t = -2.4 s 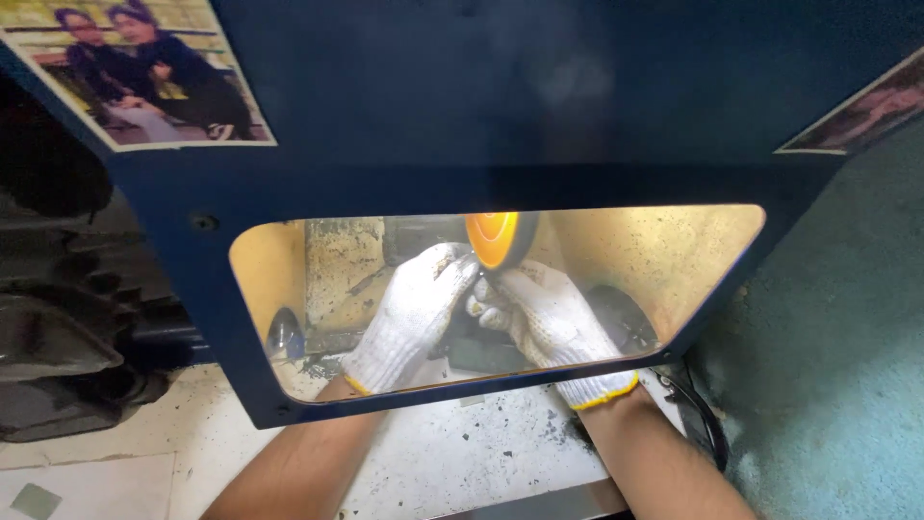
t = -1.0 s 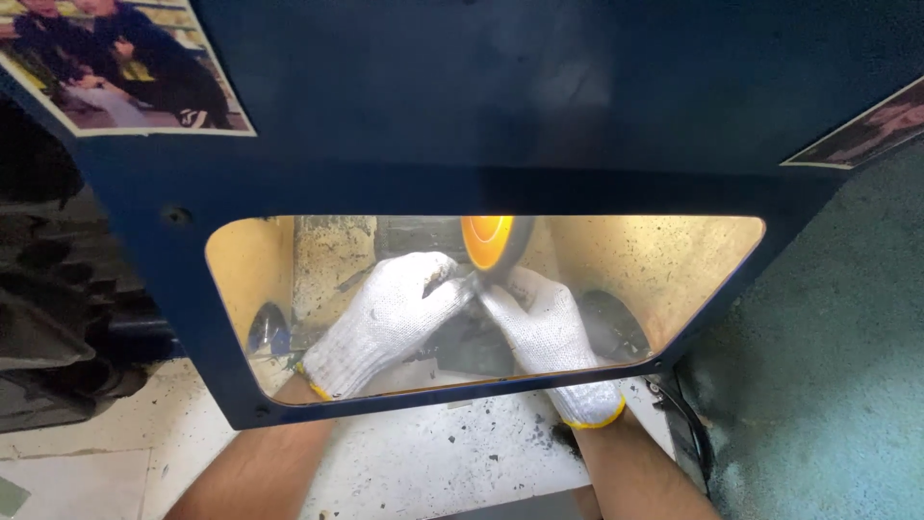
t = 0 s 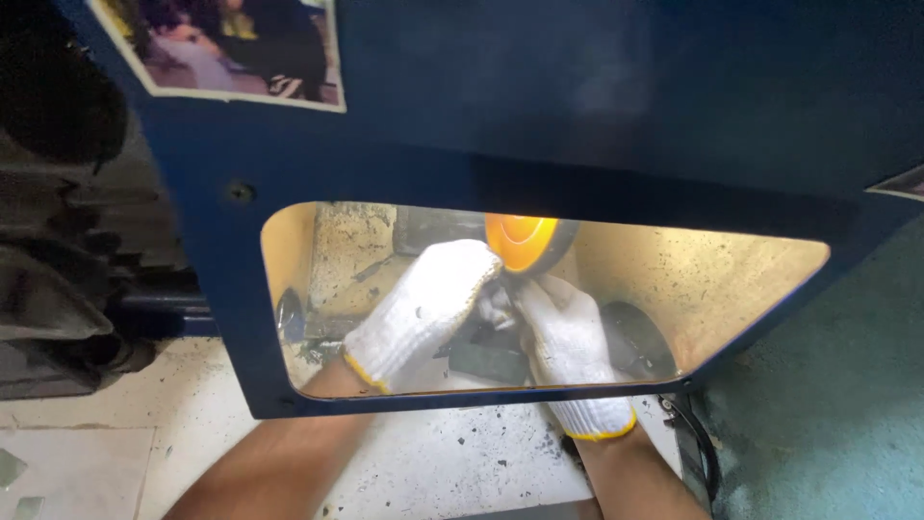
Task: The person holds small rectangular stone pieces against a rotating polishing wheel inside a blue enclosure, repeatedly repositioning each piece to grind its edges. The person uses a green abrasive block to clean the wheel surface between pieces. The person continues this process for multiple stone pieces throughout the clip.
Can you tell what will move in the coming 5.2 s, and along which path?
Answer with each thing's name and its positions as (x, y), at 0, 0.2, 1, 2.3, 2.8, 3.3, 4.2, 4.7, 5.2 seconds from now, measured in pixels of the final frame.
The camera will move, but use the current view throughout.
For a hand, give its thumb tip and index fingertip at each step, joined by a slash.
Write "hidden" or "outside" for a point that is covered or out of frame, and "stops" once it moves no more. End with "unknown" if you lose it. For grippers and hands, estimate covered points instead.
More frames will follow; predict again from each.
small rectangular stone piece: (501, 274) (499, 277) (503, 292) (497, 265) (510, 296) (513, 281) (501, 282) (536, 387) (538, 387)
left hand: (495, 259)/(499, 256) (507, 254)/(512, 261) (490, 292)/(499, 278) (481, 263)/(483, 245) (504, 295)/(495, 309) (506, 282)/(500, 265) (503, 271)/(496, 260) (551, 415)/(508, 396) (542, 388)/(525, 393)
right hand: (493, 269)/(498, 268) (486, 271)/(493, 273) (501, 311)/(494, 294) (490, 269)/(495, 268) (535, 312)/(522, 295) (528, 294)/(514, 276) (523, 263)/(515, 268) (560, 374)/(551, 384) (574, 397)/(538, 389)

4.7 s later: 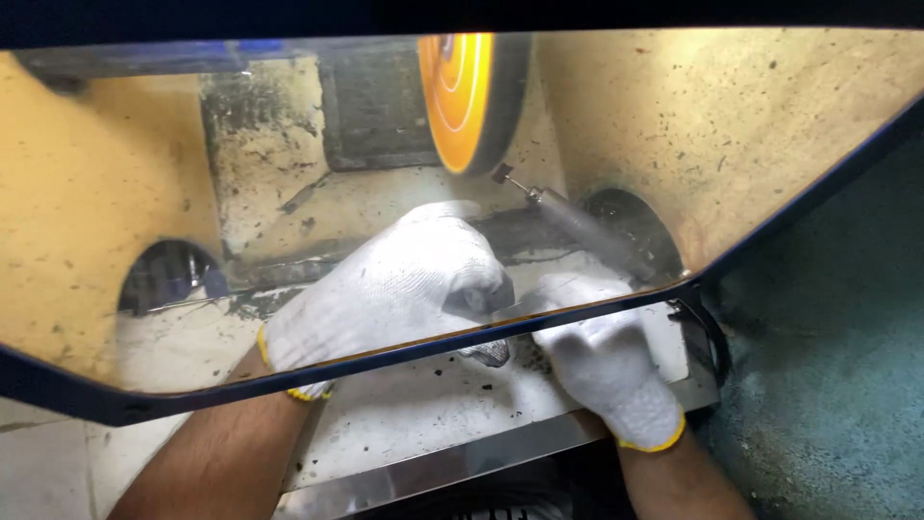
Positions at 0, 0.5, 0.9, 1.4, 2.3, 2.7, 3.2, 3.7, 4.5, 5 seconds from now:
small rectangular stone piece: (508, 313) (511, 314) (507, 312) (507, 309) (511, 307) (496, 243) (445, 169) (445, 220) (442, 222) (461, 197)
left hand: (522, 350)/(470, 332) (506, 322)/(492, 325) (511, 309)/(490, 333) (514, 314)/(495, 330) (513, 321)/(486, 322) (469, 238)/(460, 255) (424, 144)/(432, 144) (435, 200)/(449, 194) (434, 217)/(452, 211) (455, 204)/(458, 215)
right hand: (539, 292)/(532, 303) (556, 317)/(517, 310) (558, 320)/(528, 296) (549, 313)/(513, 305) (548, 308)/(541, 282) (490, 257)/(489, 222) (444, 175)/(465, 152) (443, 232)/(440, 197) (441, 234)/(452, 206) (462, 188)/(454, 178)

